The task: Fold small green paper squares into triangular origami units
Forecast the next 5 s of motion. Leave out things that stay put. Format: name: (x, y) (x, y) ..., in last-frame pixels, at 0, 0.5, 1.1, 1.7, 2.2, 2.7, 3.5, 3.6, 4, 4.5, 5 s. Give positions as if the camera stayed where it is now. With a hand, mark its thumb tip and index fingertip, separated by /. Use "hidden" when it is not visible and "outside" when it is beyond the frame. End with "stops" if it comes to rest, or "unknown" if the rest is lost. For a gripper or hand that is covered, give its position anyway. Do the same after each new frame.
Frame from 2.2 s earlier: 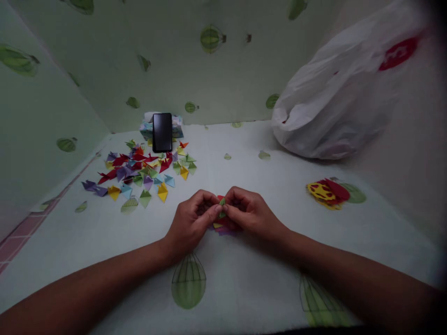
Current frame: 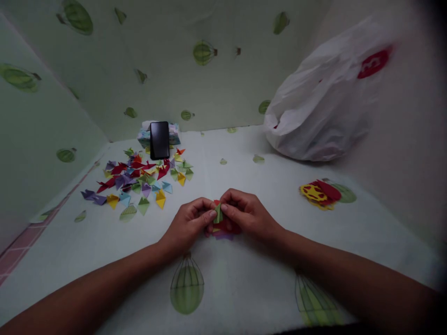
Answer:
small green folded paper: (218, 214) (217, 219) (218, 225) (216, 224) (212, 204) (211, 204) (210, 207) (210, 206) (213, 206) (215, 211) (213, 211)
left hand: (220, 212)/(218, 214) (221, 212)/(218, 218) (224, 218)/(217, 225) (222, 216)/(216, 223) (214, 205)/(210, 208) (214, 208)/(210, 207) (215, 210)/(212, 210) (215, 210)/(212, 209) (214, 209)/(212, 208) (216, 212)/(217, 211) (216, 213)/(218, 213)
right hand: (219, 208)/(223, 211) (219, 204)/(224, 216) (217, 203)/(227, 223) (218, 207)/(221, 209) (215, 209)/(221, 215) (222, 206)/(221, 208) (224, 208)/(217, 212) (224, 208)/(218, 213) (223, 202)/(221, 205) (218, 207)/(222, 214) (221, 209)/(220, 214)

